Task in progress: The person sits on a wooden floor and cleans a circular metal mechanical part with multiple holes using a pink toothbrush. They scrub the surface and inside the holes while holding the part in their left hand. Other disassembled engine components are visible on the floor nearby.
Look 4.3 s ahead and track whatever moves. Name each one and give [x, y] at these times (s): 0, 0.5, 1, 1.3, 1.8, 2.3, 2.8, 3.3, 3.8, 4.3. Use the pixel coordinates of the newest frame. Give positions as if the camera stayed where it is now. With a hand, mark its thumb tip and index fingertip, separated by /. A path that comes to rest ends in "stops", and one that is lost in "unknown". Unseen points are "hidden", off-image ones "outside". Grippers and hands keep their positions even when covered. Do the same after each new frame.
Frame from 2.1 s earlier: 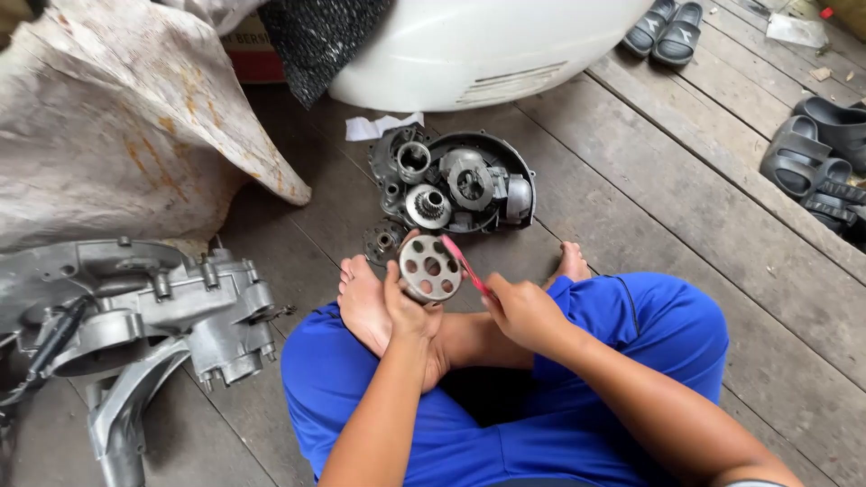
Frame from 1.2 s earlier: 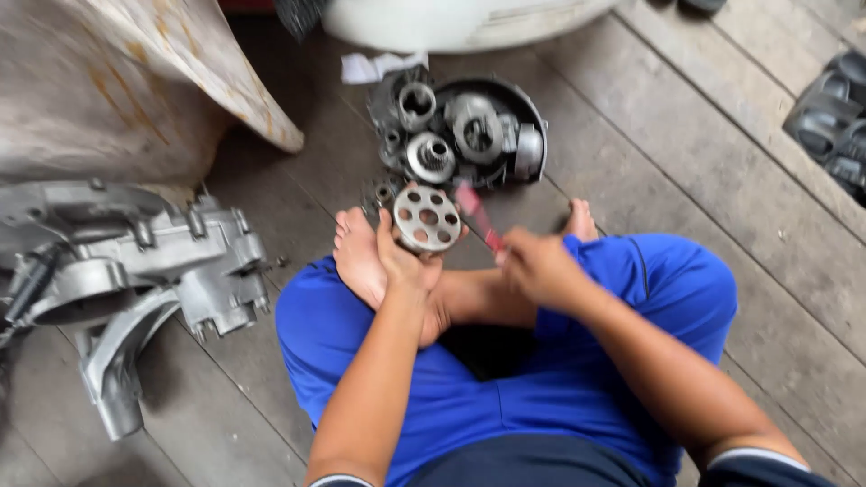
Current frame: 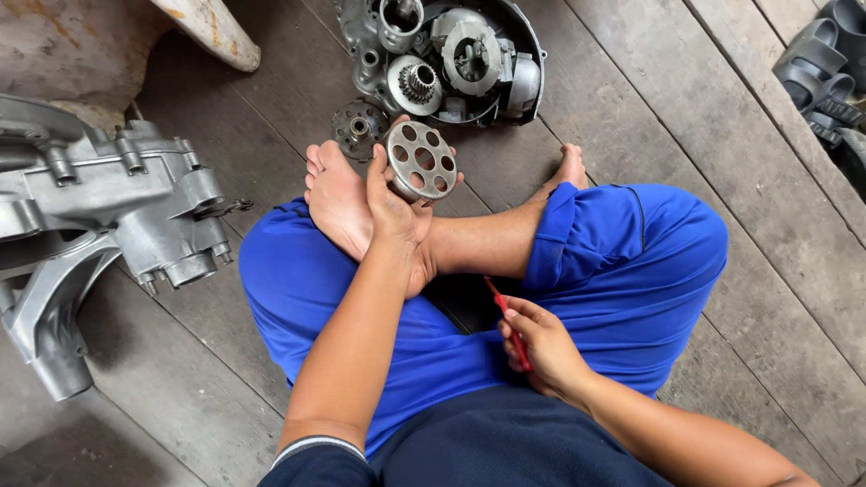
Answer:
pink toothbrush: [509, 322] [491, 296] [522, 237] [497, 267] [511, 200] [497, 199] [500, 187] [490, 185] [484, 190] [483, 192]
left hand: [378, 146]/[405, 120] [376, 147]/[406, 123] [375, 122]/[413, 135] [381, 138]/[409, 120] [372, 119]/[414, 132] [380, 120]/[420, 130] [375, 128]/[416, 142] [381, 156]/[421, 115] [382, 150]/[435, 122] [379, 150]/[427, 121]
right hand: [506, 313]/[496, 305] [499, 320]/[483, 287] [531, 272]/[527, 242] [516, 295]/[505, 273] [516, 231]/[509, 210] [502, 225]/[497, 205] [510, 220]/[501, 190] [503, 214]/[498, 195] [508, 217]/[493, 189] [507, 221]/[491, 191]

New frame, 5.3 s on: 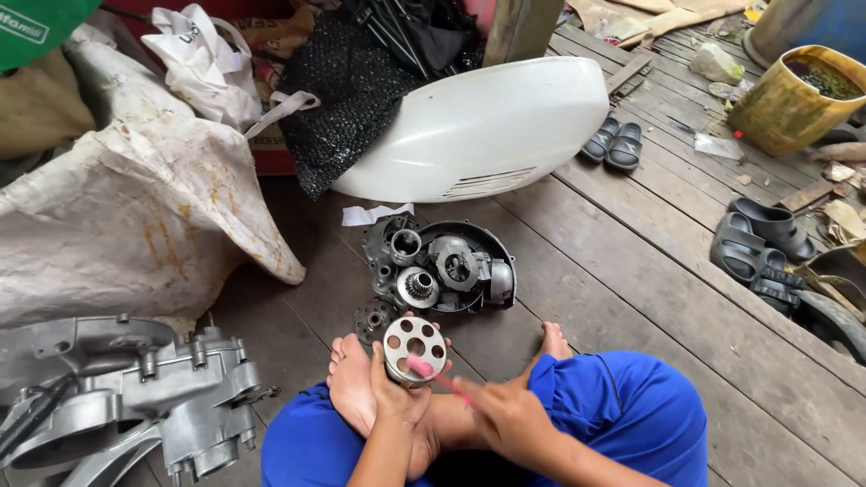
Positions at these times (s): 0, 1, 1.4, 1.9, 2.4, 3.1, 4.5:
pink toothbrush: [453, 387] [453, 352] [454, 364] [443, 366] [458, 353] [450, 364] [459, 352]
left hand: [375, 341]/[410, 318] [379, 350]/[406, 319] [371, 344]/[399, 315] [391, 346]/[422, 321] [379, 345]/[409, 315] [365, 348]/[394, 318] [381, 353]/[423, 333]
right hand: [475, 405]/[458, 382] [469, 373]/[461, 351] [476, 385]/[461, 363] [460, 389]/[444, 359] [472, 375]/[462, 347] [468, 390]/[456, 361] [476, 376]/[465, 347]

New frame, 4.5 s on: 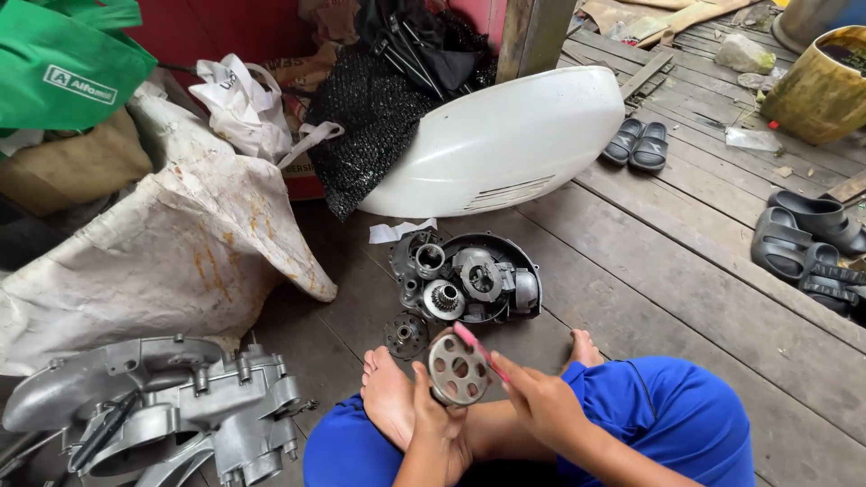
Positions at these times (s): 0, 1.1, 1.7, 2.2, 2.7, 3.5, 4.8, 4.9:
round metal part with holes: [459, 368] [443, 359] [460, 366] [434, 358] [439, 357] [456, 352] [456, 357] [447, 355]
pink toothbrush: [490, 361] [486, 370] [479, 357] [477, 374] [475, 393] [475, 381] [474, 363] [488, 357]
left hand: [414, 364]/[454, 344] [407, 354]/[431, 329] [425, 354]/[456, 333] [406, 358]/[423, 329] [406, 349]/[429, 324] [427, 342]/[445, 322] [414, 342]/[446, 320] [400, 336]/[433, 325]
right hand: [508, 385]/[495, 356] [506, 392]/[491, 364] [492, 389]/[475, 356] [496, 391]/[480, 362] [496, 411]/[482, 380] [496, 407]/[481, 373] [494, 389]/[477, 360] [504, 388]/[485, 360]

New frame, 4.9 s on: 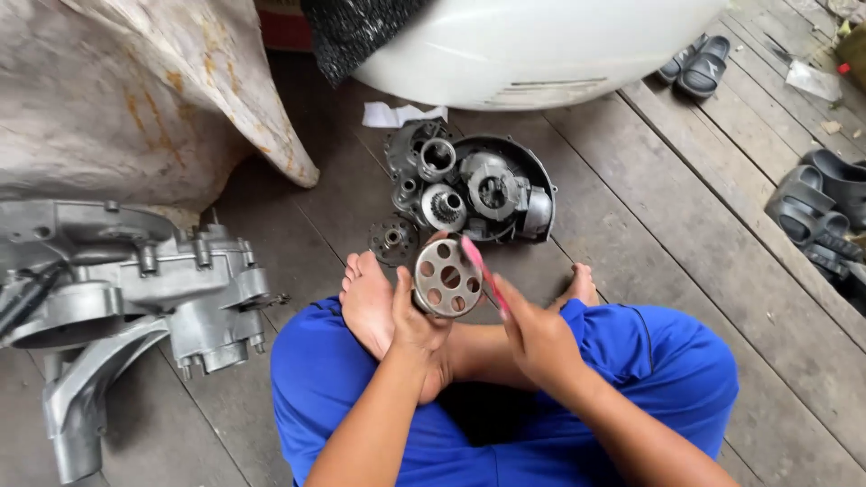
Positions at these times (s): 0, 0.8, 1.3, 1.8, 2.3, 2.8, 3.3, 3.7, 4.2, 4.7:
pink toothbrush: [492, 285] [483, 293] [497, 297] [490, 319] [499, 309] [507, 283] [472, 320] [482, 301] [494, 287] [497, 281]
left hand: [397, 247]/[437, 240] [404, 245]/[438, 240] [391, 257]/[436, 233] [393, 257]/[435, 234] [395, 260]/[440, 235] [403, 262]/[443, 238] [415, 252]/[450, 240] [414, 257]/[449, 240] [415, 252]/[445, 246] [418, 245]/[449, 249]
right hand: [502, 320]/[488, 288] [495, 329]/[484, 308] [511, 324]/[508, 313] [521, 328]/[510, 317] [517, 319]/[520, 317] [513, 315]/[510, 310] [491, 325]/[497, 325] [498, 319]/[501, 321] [503, 316]/[508, 317] [508, 318]/[509, 314]

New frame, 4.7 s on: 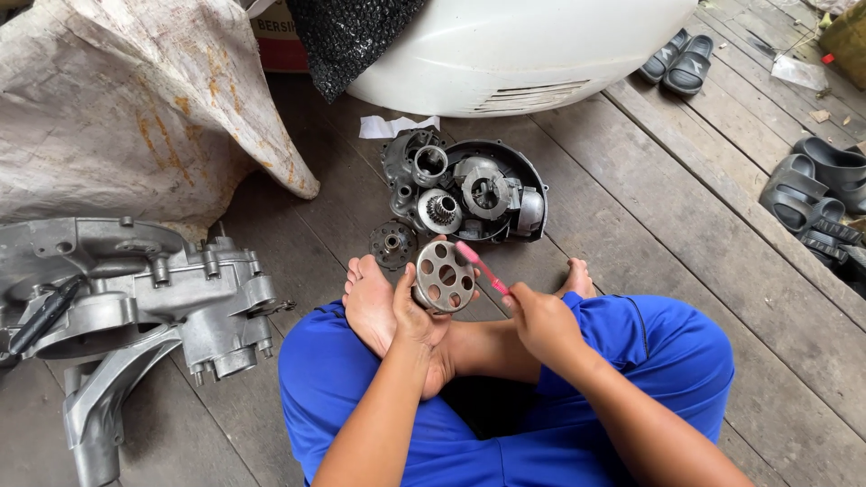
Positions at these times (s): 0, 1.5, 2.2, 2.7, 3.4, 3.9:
round metal part with holes: [444, 276] [454, 281] [452, 285] stops
pink toothbrush: [492, 279] [471, 300] [487, 293] [485, 297] [491, 284] [488, 289]
left hand: [411, 245]/[441, 248] [422, 249]/[453, 257] [422, 240]/[452, 256] [420, 259]/[462, 244] [427, 250]/[461, 255] [433, 248]/[460, 255]

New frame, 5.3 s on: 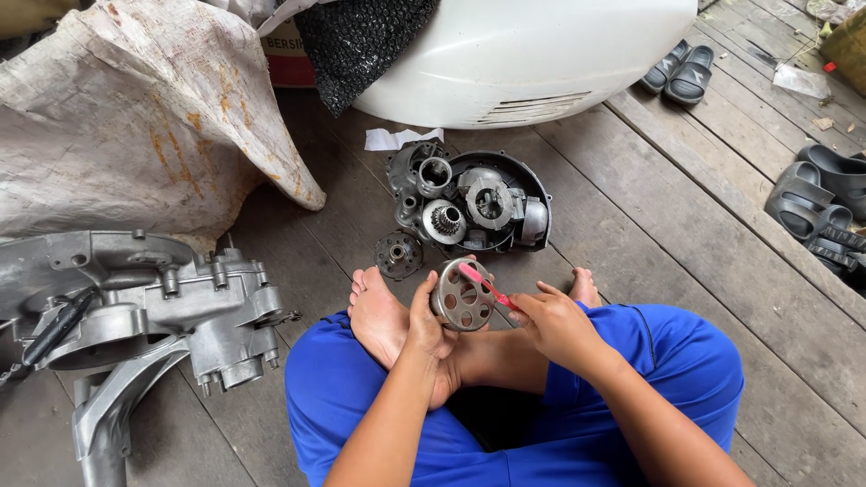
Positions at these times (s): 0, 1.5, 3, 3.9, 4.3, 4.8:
round metal part with holes: [464, 295] [465, 294] [464, 295] [466, 293] [462, 289] [448, 283]
pink toothbrush: [498, 295] [493, 313] [489, 305] [498, 286] [498, 296] [504, 313]
left hand: [439, 255]/[465, 262] [441, 255]/[465, 269] [431, 261]/[462, 267] [426, 254]/[465, 271] [424, 250]/[460, 263] [404, 267]/[437, 264]

